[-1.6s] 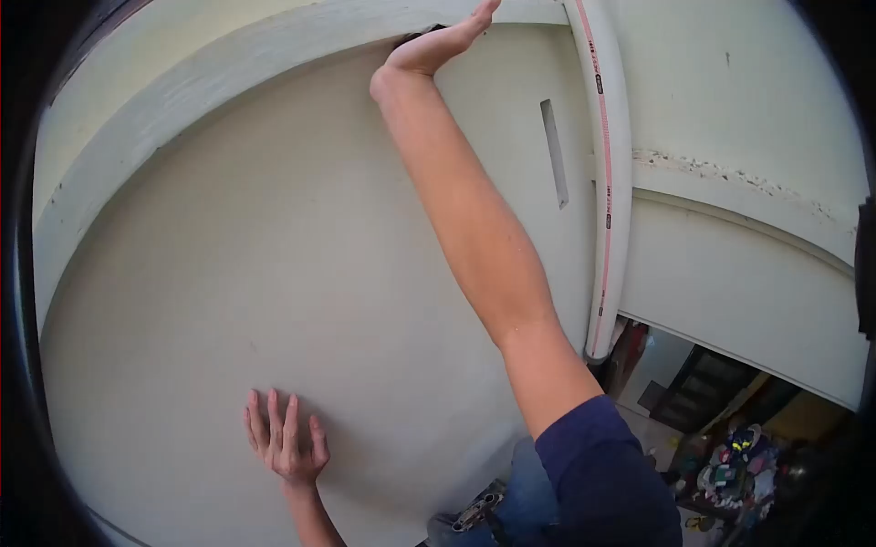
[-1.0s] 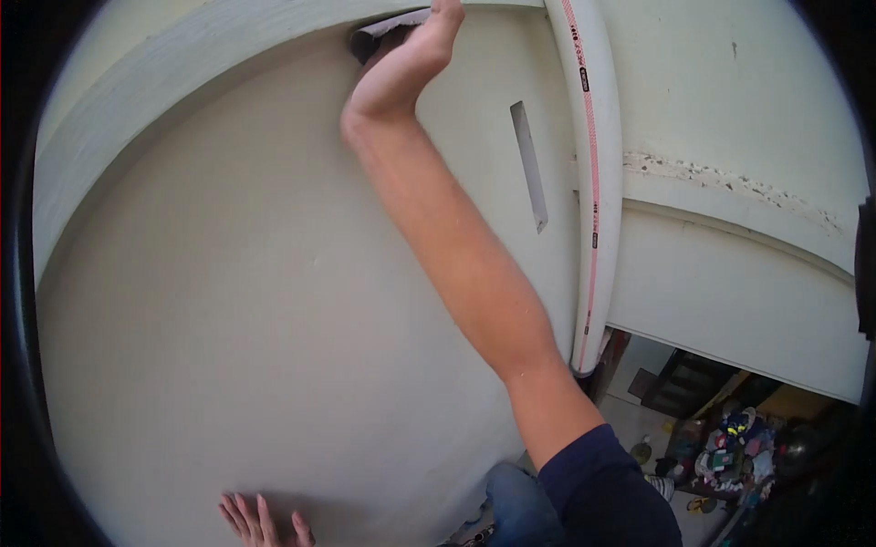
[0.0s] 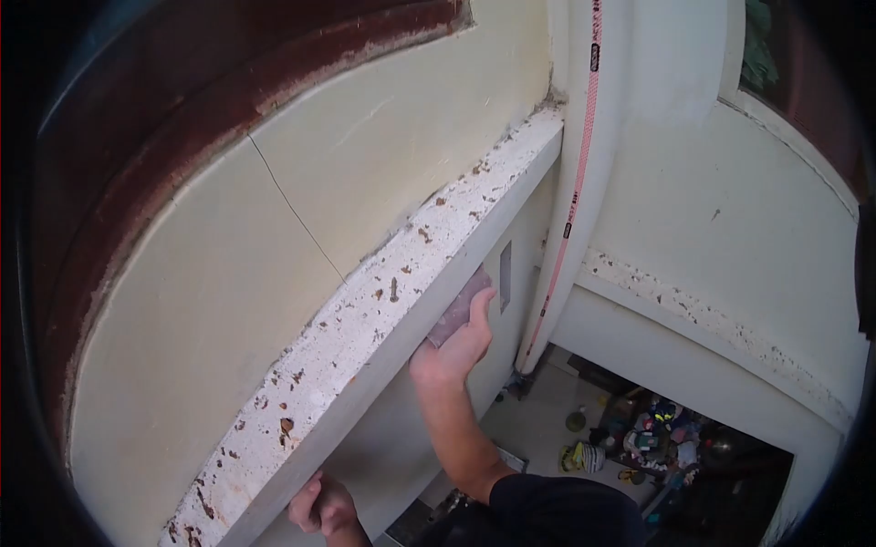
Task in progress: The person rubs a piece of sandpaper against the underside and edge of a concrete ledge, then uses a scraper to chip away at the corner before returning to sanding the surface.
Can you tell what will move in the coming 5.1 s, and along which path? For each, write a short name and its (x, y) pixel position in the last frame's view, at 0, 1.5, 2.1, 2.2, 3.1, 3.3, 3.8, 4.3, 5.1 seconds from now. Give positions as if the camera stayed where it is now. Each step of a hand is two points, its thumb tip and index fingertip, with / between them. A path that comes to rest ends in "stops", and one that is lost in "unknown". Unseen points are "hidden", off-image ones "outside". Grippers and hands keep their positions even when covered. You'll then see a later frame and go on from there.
folded purple sandpaper: (458, 306) (541, 197) (546, 222) (491, 264) (306, 507) (304, 501) hidden hidden (479, 279)
left hand: (323, 526)/(312, 488) (335, 486)/(328, 477) (363, 489)/(340, 474) (339, 508)/(311, 488) outside outside outside outside (341, 535)/(346, 527)
right hand: (499, 287)/(473, 255) (564, 185)/(541, 156) (547, 214)/(570, 210) (540, 274)/(536, 213) (336, 509)/(278, 448) (321, 507)/(256, 442) unknown

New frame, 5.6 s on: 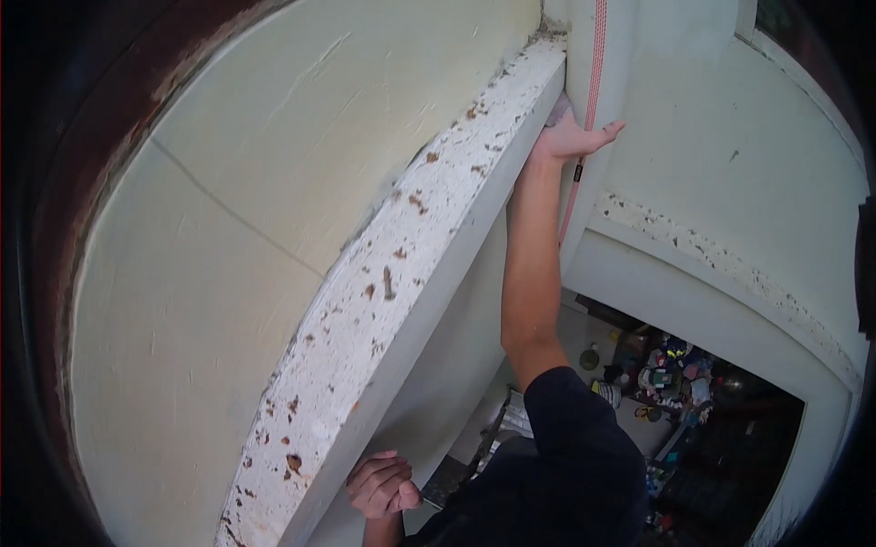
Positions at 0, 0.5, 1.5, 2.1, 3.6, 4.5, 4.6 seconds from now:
folded purple sandpaper: (557, 111) (556, 112) hidden (561, 105) (491, 244) (307, 540) outside
left hand: (410, 479)/(405, 474) (427, 448)/(412, 445) (430, 442)/(415, 444) (437, 441)/(417, 440) (439, 449)/(410, 447) outside outside
right hand: (631, 125)/(610, 88) (590, 104)/(553, 96) (601, 97)/(551, 62) (602, 127)/(545, 79) (554, 297)/(488, 209) outside/(293, 543) outside

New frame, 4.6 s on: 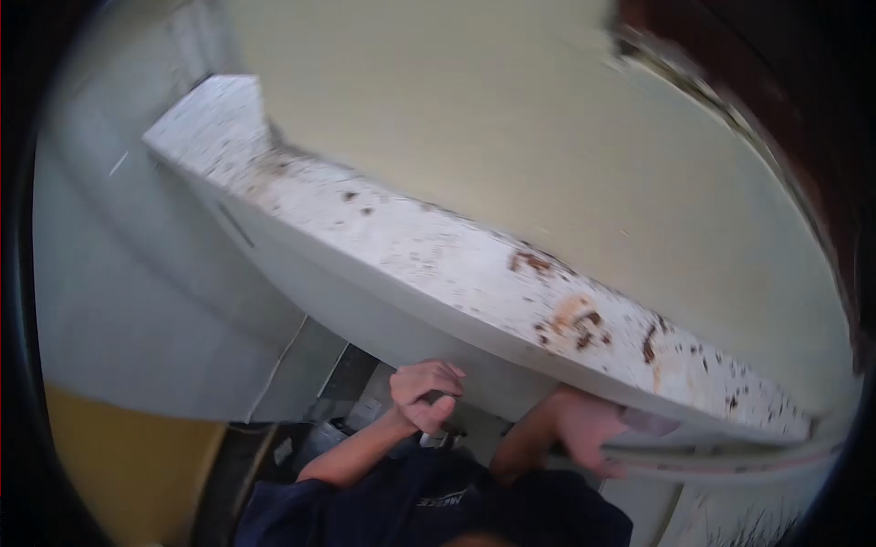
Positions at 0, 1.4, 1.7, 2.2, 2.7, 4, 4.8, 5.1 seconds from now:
folded purple sandpaper: (649, 421) (503, 384) (503, 380) (505, 383) (496, 387) (436, 352) (500, 345) (495, 346)
left hand: (448, 397)/(458, 390) (445, 489)/(522, 376) (455, 493)/(515, 373) (451, 491)/(513, 365) (475, 435)/(504, 371) (445, 386)/(461, 345) (465, 348)/(525, 316) (459, 336)/(512, 307)
right hand: (627, 479)/(684, 424) (620, 419)/(617, 388) (588, 391)/(588, 382) (555, 390)/(558, 383) (541, 391)/(546, 387) (483, 378)/(496, 371) (534, 374)/(546, 367) (534, 369)/(542, 367)

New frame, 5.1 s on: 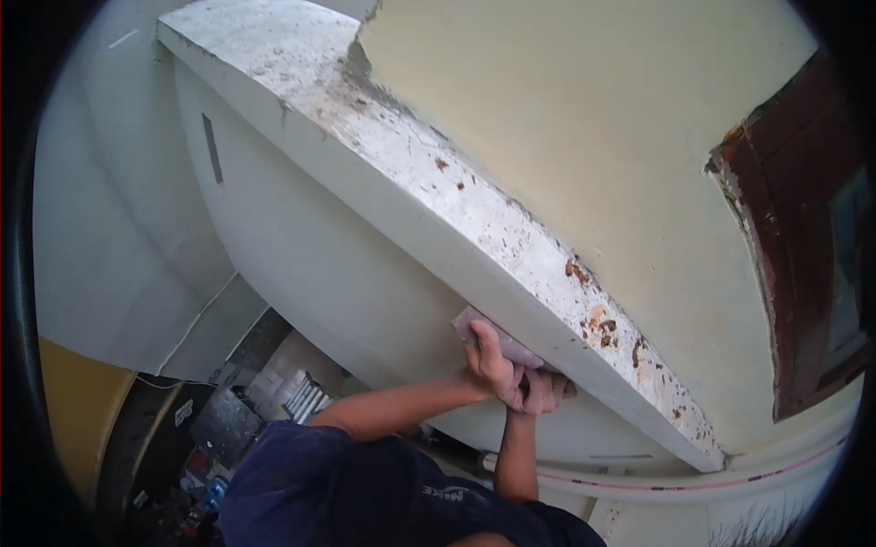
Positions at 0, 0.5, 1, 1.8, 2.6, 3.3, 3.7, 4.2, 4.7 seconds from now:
folded purple sandpaper: (498, 339) (472, 313) (417, 272) (377, 242) (345, 213) (468, 318) (304, 182) (271, 147) (264, 144)
left hand: (472, 325)/(514, 308) (421, 282)/(460, 259) (358, 240)/(396, 206) (324, 186)/(361, 163) (302, 173)/(343, 144) (445, 308)/(428, 281) (268, 169)/(310, 138) (225, 135)/(263, 109) (225, 135)/(263, 107)
right hand: (518, 367)/(523, 366) (528, 369)/(530, 368) (529, 371)/(533, 369) (420, 321)/(428, 319) (411, 313)/(413, 307) (461, 374)/(460, 369) (515, 387)/(510, 392) (504, 376)/(511, 348) (478, 401)/(513, 391)

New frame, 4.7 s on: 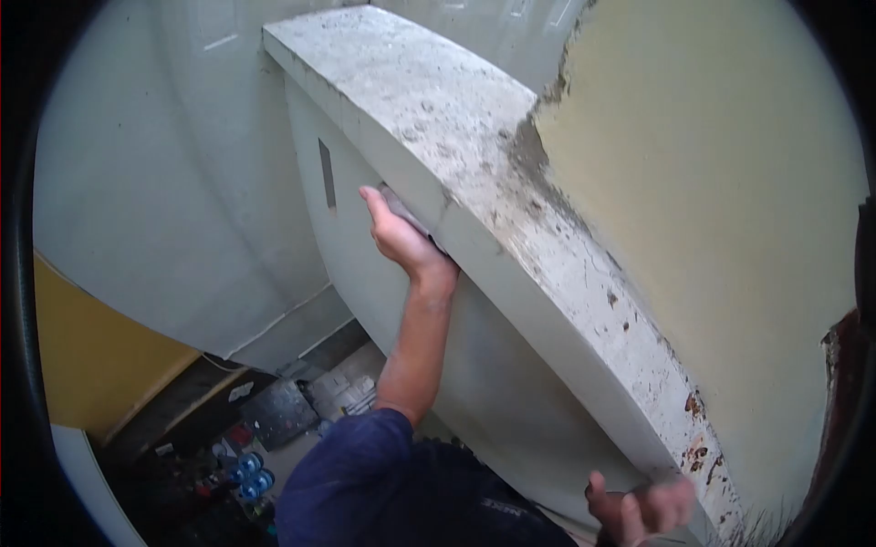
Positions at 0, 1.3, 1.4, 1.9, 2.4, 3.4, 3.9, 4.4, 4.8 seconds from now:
folded purple sandpaper: (405, 212) hidden hidden hidden hidden (387, 184) (531, 336) (560, 389) (598, 445)

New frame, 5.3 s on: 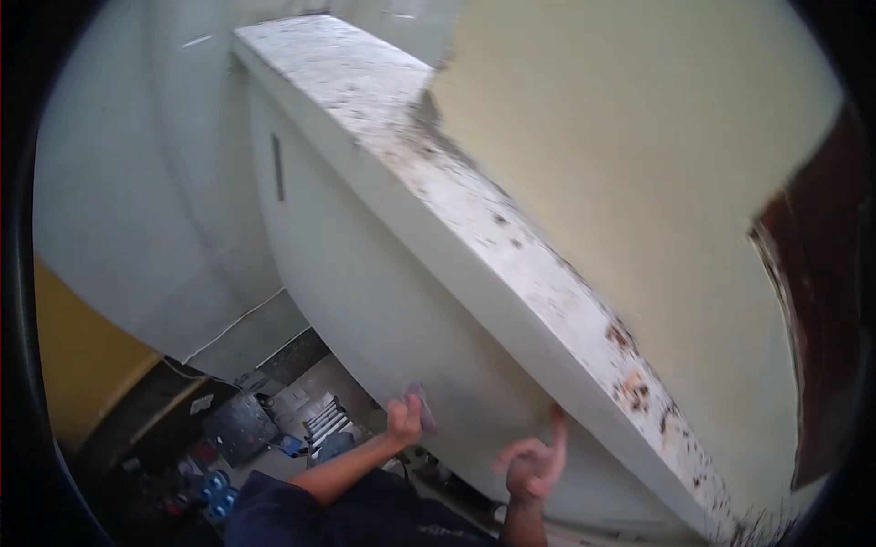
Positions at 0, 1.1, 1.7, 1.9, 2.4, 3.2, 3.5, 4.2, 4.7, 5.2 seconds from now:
folded purple sandpaper: (423, 408) (292, 72) (306, 109) (301, 102) (256, 178) (431, 301) (455, 326) (469, 274) (472, 267) (362, 172)
left hand: (419, 399)/(420, 403) (273, 101)/(291, 73) (263, 134)/(266, 122) (255, 126)/(269, 116) (222, 214)/(235, 185) (374, 298)/(418, 259) (407, 299)/(446, 274) (493, 300)/(483, 297) (509, 355)/(477, 271) (421, 240)/(369, 178)
right hand: (522, 473)/(553, 418) (465, 308)/(553, 286) (490, 338)/(560, 316) (488, 321)/(554, 297) (497, 335)/(536, 302) (504, 473)/(529, 440) (477, 480)/(490, 453) (576, 509)/(575, 483) (601, 485)/(593, 472) (601, 465)/(602, 463)

